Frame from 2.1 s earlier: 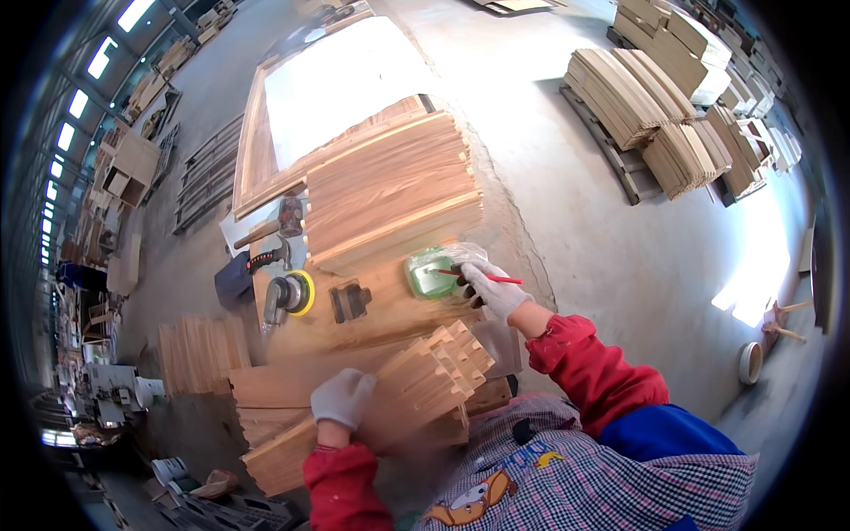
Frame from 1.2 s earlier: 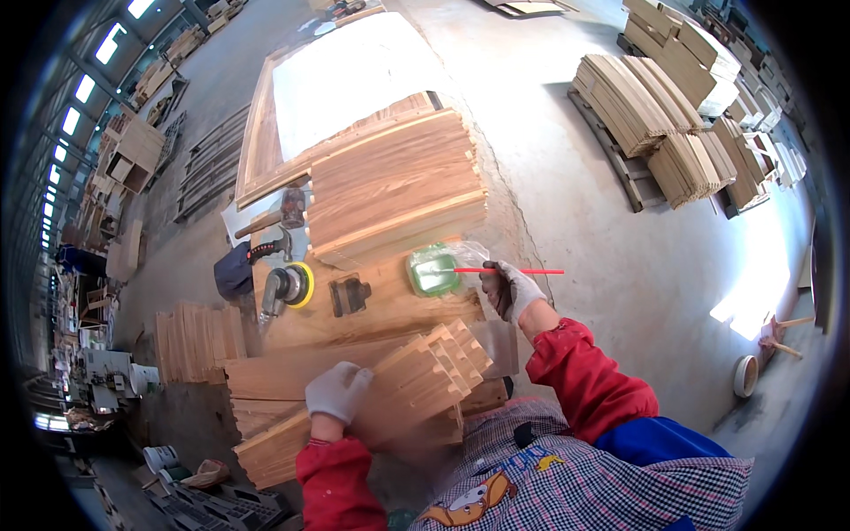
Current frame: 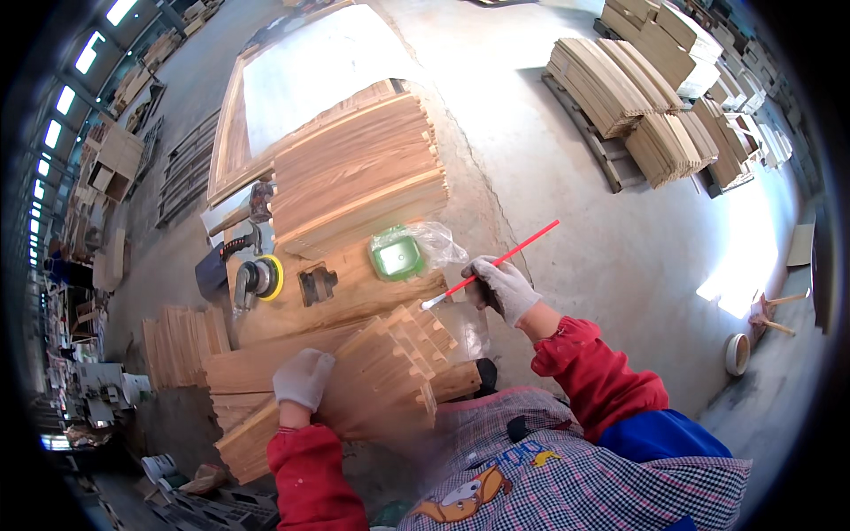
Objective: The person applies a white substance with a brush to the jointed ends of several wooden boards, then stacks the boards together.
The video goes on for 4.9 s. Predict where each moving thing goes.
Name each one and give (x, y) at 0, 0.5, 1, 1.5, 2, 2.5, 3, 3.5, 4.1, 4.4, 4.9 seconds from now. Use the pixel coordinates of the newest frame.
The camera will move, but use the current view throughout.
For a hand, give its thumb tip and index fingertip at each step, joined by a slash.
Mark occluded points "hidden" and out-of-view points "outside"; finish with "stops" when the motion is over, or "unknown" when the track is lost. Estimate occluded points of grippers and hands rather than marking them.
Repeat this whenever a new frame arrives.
red-handled brush: (491, 264) (478, 251) (488, 252) (502, 277) (493, 269) (496, 269) (486, 268) (526, 288) (510, 290) (511, 284) (537, 276)
right hand: (476, 260)/(467, 275) (455, 260)/(454, 274) (464, 258)/(462, 272) (481, 282)/(475, 296) (473, 272)/(468, 287) (473, 289)/(468, 297) (466, 278)/(467, 285) (501, 305)/(496, 307) (482, 313)/(486, 313) (483, 299)/(493, 309) (503, 288)/(498, 292)

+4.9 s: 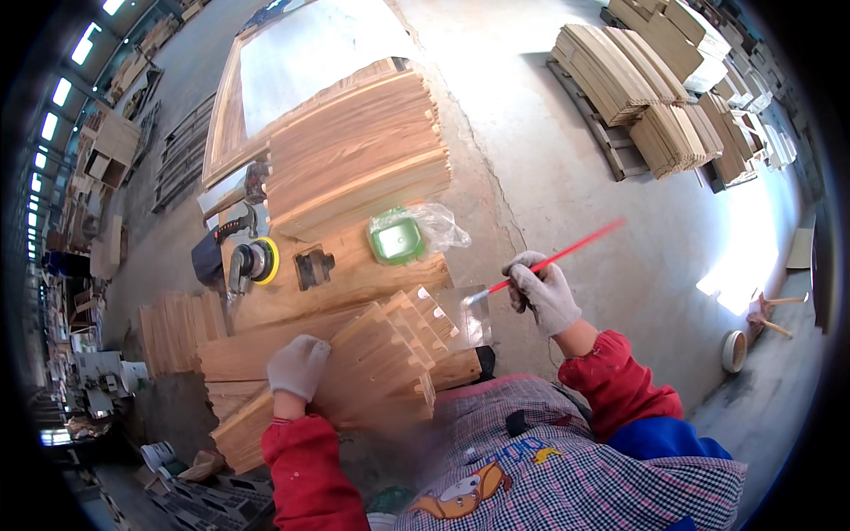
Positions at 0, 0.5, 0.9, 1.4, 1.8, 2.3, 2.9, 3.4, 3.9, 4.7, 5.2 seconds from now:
red-handled brush: (543, 263) (461, 358) (481, 336) (434, 234) (447, 211) (474, 223) (482, 233) (498, 247) (491, 237) (522, 262) (501, 256)
left hand: (323, 344)/(320, 347) (323, 343)/(320, 350) (336, 337)/(334, 338) (326, 349)/(318, 347) stops
right hand: (508, 274)/(502, 278) (448, 359)/(439, 348) (464, 333)/(460, 323) (405, 236)/(406, 231) (415, 224)/(414, 225) (449, 219)/(451, 227) (474, 228)/(467, 236) (477, 254)/(475, 267) (463, 253)/(465, 265) (496, 276)/(495, 289) (480, 267)/(478, 280)

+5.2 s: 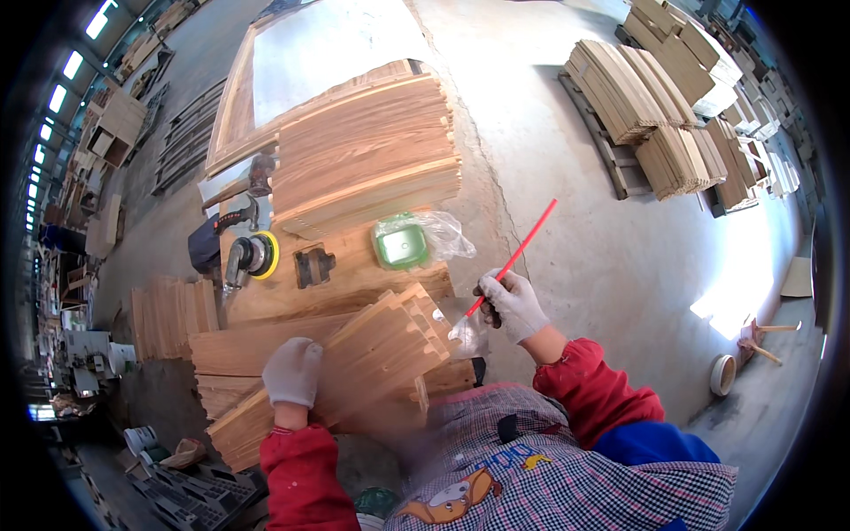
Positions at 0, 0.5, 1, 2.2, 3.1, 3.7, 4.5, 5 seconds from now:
red-handled brush: (503, 269) (528, 290) (530, 261) (528, 267) (473, 344) (434, 238) (474, 239) (490, 248)
right hand: (482, 280)/(479, 292) (492, 309)/(486, 316) (513, 263)/(500, 270) (508, 276)/(492, 268) (464, 350)/(454, 326) (411, 241)/(412, 238) (467, 232)/(462, 238) (493, 236)/(482, 243)

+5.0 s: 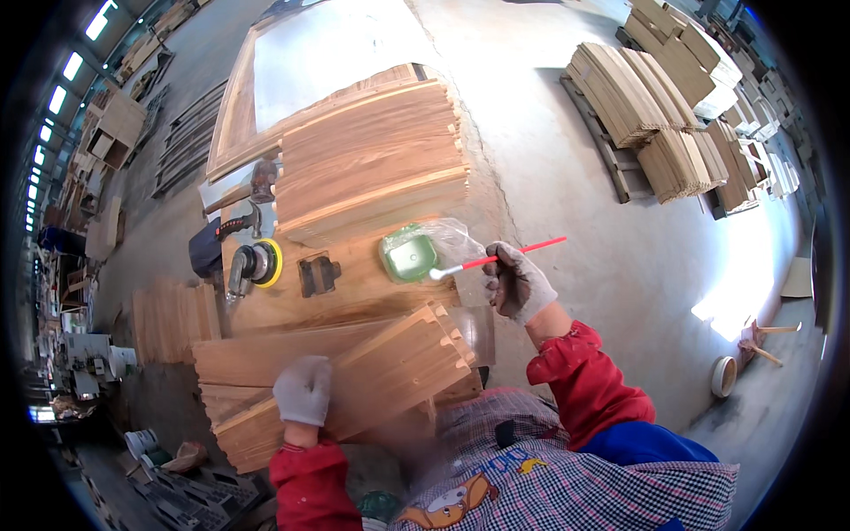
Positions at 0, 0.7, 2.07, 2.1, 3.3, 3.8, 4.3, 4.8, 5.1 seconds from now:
red-handled brush: (499, 258) (508, 256) (513, 265) (512, 266) (543, 304) (540, 300) (531, 254) (438, 234) (485, 237)
left hand: (323, 366)/(322, 362) (321, 367)/(320, 360) (322, 365)/(321, 361) (322, 365)/(321, 361) (319, 363)/(318, 360) (318, 363)/(319, 360) (322, 363)/(323, 360) (334, 354)/(333, 351) (334, 353)/(334, 352)
right hand: (502, 246)/(492, 253) (490, 260)/(486, 271) (495, 275)/(491, 286) (495, 272)/(491, 284) (514, 324)/(509, 322) (514, 314)/(518, 321) (506, 256)/(498, 254) (422, 257)/(422, 250) (452, 243)/(451, 243)

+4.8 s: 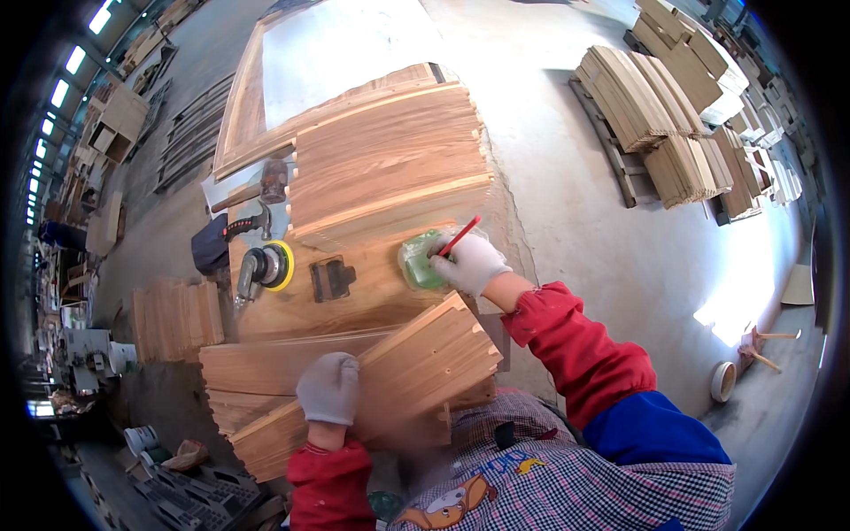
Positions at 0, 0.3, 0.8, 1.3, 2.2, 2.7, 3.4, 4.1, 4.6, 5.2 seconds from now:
red-handled brush: (456, 240) (505, 245) (508, 262) (560, 282) (564, 272) (589, 288) (559, 285) (589, 307) (565, 270) (562, 272)
right hand: (440, 264)/(439, 256) (472, 250)/(469, 250) (494, 251)/(491, 253) (533, 272)/(528, 281) (518, 285)/(512, 294) (545, 289)/(540, 300) (522, 292)/(516, 301) (537, 326)/(527, 326) (525, 269)/(512, 272) (517, 287)/(505, 287)

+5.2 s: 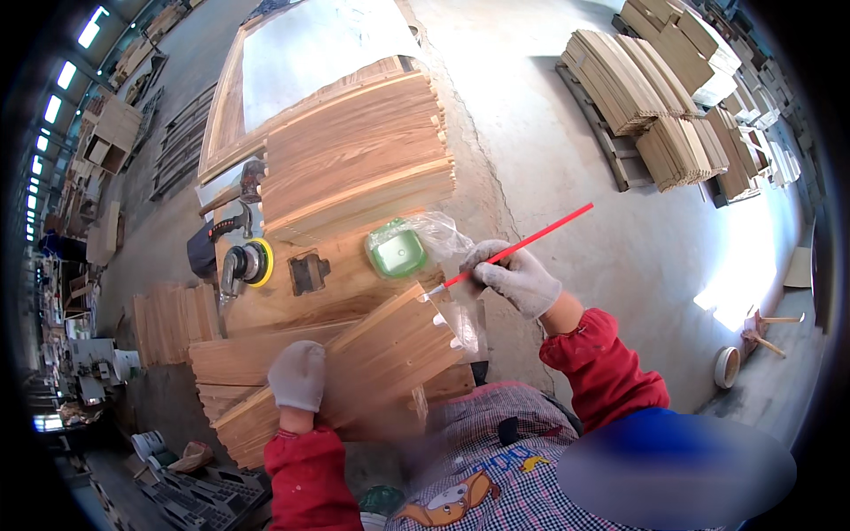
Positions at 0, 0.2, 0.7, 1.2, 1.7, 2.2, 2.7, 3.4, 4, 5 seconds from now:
red-handled brush: (507, 251) (512, 270) (503, 245) (431, 255) stops
bunch of dovetailed wooden boards: (344, 372) (345, 371) (342, 369) (354, 368) (367, 389) stops
dovetailed wooden board: (351, 129) (351, 129) (351, 129) (351, 129) (350, 128) (331, 141) (343, 174) (364, 351) (369, 366) (399, 391)
left hand: (317, 351)/(317, 350) (316, 350)/(316, 349) (320, 343)/(321, 342) (339, 340)/(337, 341) (280, 181)/(261, 169) (248, 186)/(240, 187) (270, 217)/(262, 211) (289, 406)/(277, 385) (279, 419)/(267, 406) (267, 163)/(264, 165)
right hand: (477, 271)/(467, 273) (484, 282)/(474, 281) (466, 237)/(459, 231) (482, 261)/(480, 236) (439, 118)/(448, 102) (420, 123)/(432, 108) (430, 146)/(441, 122) (475, 360)/(488, 315) (482, 367)/(490, 328) (427, 106)/(431, 97)

